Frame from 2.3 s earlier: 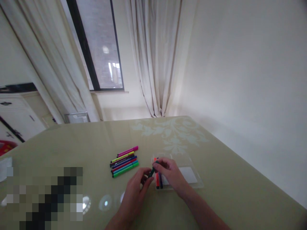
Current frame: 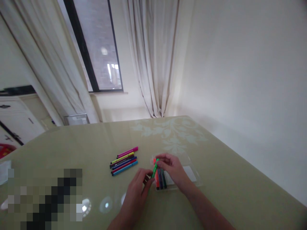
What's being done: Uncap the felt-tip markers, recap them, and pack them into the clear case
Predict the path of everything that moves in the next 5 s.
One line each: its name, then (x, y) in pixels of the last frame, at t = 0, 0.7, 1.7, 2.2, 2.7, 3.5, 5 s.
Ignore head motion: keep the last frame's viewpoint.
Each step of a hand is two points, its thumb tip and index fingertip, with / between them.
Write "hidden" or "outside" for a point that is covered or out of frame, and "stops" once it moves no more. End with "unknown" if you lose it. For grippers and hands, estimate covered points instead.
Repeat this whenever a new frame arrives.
bright green marker: (155, 169) (164, 173) (163, 178) stops
light blue marker: (125, 169) (125, 169) (138, 177) (138, 179) (148, 169) (152, 169) (163, 178)
left hand: (153, 178)/(154, 177) (159, 192)/(169, 185) (133, 169)/(134, 171) (135, 176)/(134, 178) (146, 172)/(147, 170) (150, 174)/(149, 173) (125, 169)/(127, 163)
right hand: (157, 161)/(156, 158) (161, 162)/(160, 160) (160, 162)/(158, 161) (157, 164)/(155, 163) (153, 165)/(153, 167) (158, 161)/(155, 158) (163, 163)/(163, 165)

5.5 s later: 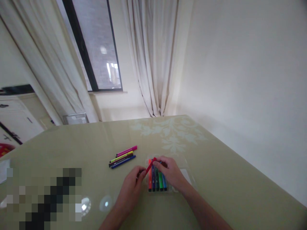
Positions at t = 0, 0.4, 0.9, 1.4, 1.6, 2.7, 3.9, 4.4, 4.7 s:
clear plastic marker case: (170, 175) (170, 175) (168, 175) (167, 175) (167, 175) (167, 175) (159, 176) stops
red marker: (150, 167) (154, 171) (167, 172) (163, 174) (163, 174) (151, 175) stops
dark blue marker: (124, 162) (124, 162) (124, 162) (124, 162) (124, 162) (151, 168) (161, 174) (161, 175) (159, 176)
left hand: (145, 169)/(147, 173) (152, 175)/(156, 176) (159, 193)/(162, 180) (157, 191)/(166, 182) (157, 191)/(167, 183) (149, 171)/(152, 171) (158, 193)/(166, 182) (158, 189)/(163, 178) (121, 166)/(122, 160)
right hand: (154, 161)/(153, 165) (156, 156)/(157, 161) (162, 157)/(165, 158) (163, 163)/(162, 165) (164, 165)/(163, 167) (153, 162)/(153, 165) (161, 164)/(162, 162) (162, 167)/(162, 166) (162, 163)/(162, 164)

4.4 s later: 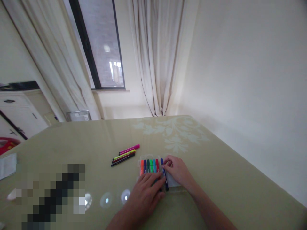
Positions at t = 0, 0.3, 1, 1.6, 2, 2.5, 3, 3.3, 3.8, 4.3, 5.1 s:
clear plastic marker case: (162, 174) (162, 174) (162, 174) (162, 174) (162, 174) (162, 174) (162, 174) (162, 174) (155, 174) stops
dark blue marker: (165, 174) (157, 174) stops
black marker: (123, 160) (124, 159) (159, 164) (165, 174) (165, 176) (160, 176) stops
brown marker: (124, 158) (124, 158) (124, 158) (124, 158) (124, 158) (125, 160) (155, 163) (168, 162) (164, 173) (164, 174) (164, 175)
yellow marker: (124, 155) (124, 155) (124, 155) (124, 155) (124, 155) (124, 155) (124, 155) (124, 155) (124, 155) (124, 155) (145, 160)
left hand: (160, 188)/(165, 177) (123, 164)/(124, 158) (155, 177)/(157, 173) (161, 192)/(169, 181) (161, 191)/(166, 177) (121, 163)/(122, 161) (152, 172)/(155, 167) (163, 192)/(167, 178) (159, 189)/(167, 178) (160, 188)/(164, 174) (141, 165)/(142, 166)
right hand: (164, 166)/(164, 165) (164, 162)/(164, 164) (160, 157)/(158, 155) (165, 163)/(165, 161) (166, 164)/(165, 165) (166, 160)/(165, 162) (156, 161)/(154, 163) (166, 152)/(166, 155) (164, 163)/(164, 161) (164, 163)/(165, 166) (156, 162)/(156, 164)

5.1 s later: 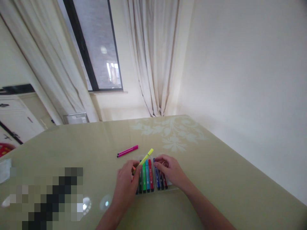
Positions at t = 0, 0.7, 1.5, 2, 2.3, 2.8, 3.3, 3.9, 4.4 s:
yellow marker: (143, 160) (167, 168) (163, 172) (165, 175) stops
magenta marker: (128, 152) (128, 152) (128, 152) (126, 157) (150, 162) (156, 164) (164, 160) (165, 172) (164, 172)
left hand: (140, 165)/(141, 166) (159, 189)/(161, 174) (138, 167)/(141, 157) (120, 160)/(121, 161) (140, 164)/(143, 165) (151, 173)/(154, 169) (160, 188)/(162, 173) (157, 188)/(166, 178) (122, 158)/(125, 149)
right hand: (155, 162)/(155, 164) (166, 161)/(165, 162) (165, 165)/(164, 167) (163, 163)/(162, 165) (156, 160)/(155, 163) (155, 160)/(155, 163) (162, 155)/(160, 157) (163, 166)/(164, 167) (163, 165)/(164, 168)

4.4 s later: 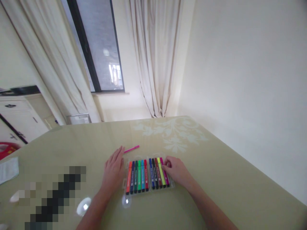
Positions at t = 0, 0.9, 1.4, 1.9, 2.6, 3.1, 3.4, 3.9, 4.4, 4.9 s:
clear plastic marker case: (149, 174) (149, 174) (149, 174) (149, 174) (149, 174) (149, 174) (149, 174) (148, 169) (145, 165) (147, 165)
dark green marker: (136, 177) (136, 177) (136, 177) (136, 177) (136, 177) (136, 177) (136, 177) (141, 169) hidden hidden
bright green marker: (140, 176) (140, 176) (140, 176) (140, 176) (140, 176) (140, 176) (140, 176) (143, 170) hidden hidden
magenta marker: (165, 172) (165, 172) (165, 172) (165, 172) (165, 172) (165, 172) (165, 172) (160, 168) hidden hidden
pink marker: (130, 150) (155, 162) (160, 162) (168, 172) (168, 171) (168, 172) (168, 171) (162, 166) hidden hidden
left hand: (123, 158)/(126, 149) (149, 175)/(152, 172) (158, 187)/(165, 182) (166, 203)/(174, 181) (167, 203)/(173, 181) (166, 199)/(170, 180) (137, 166)/(130, 158) (126, 156)/(132, 153) (149, 170)/(148, 157) (150, 174)/(150, 159)
right hand: (164, 166)/(165, 168) (159, 155)/(157, 162) (161, 156)/(157, 155) (164, 163)/(163, 161) (167, 164)/(168, 164) (167, 164)/(169, 165) (168, 160)/(169, 168) (163, 153)/(161, 159) (153, 170)/(149, 158) (152, 177)/(142, 169)

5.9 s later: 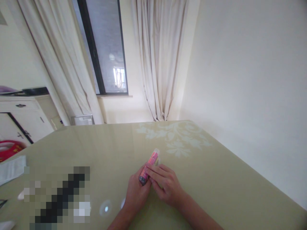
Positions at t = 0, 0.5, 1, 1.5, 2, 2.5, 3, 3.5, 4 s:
right hand: (153, 181)/(144, 169) (154, 180)/(145, 169) (160, 178)/(151, 168) (158, 182)/(148, 174) stops

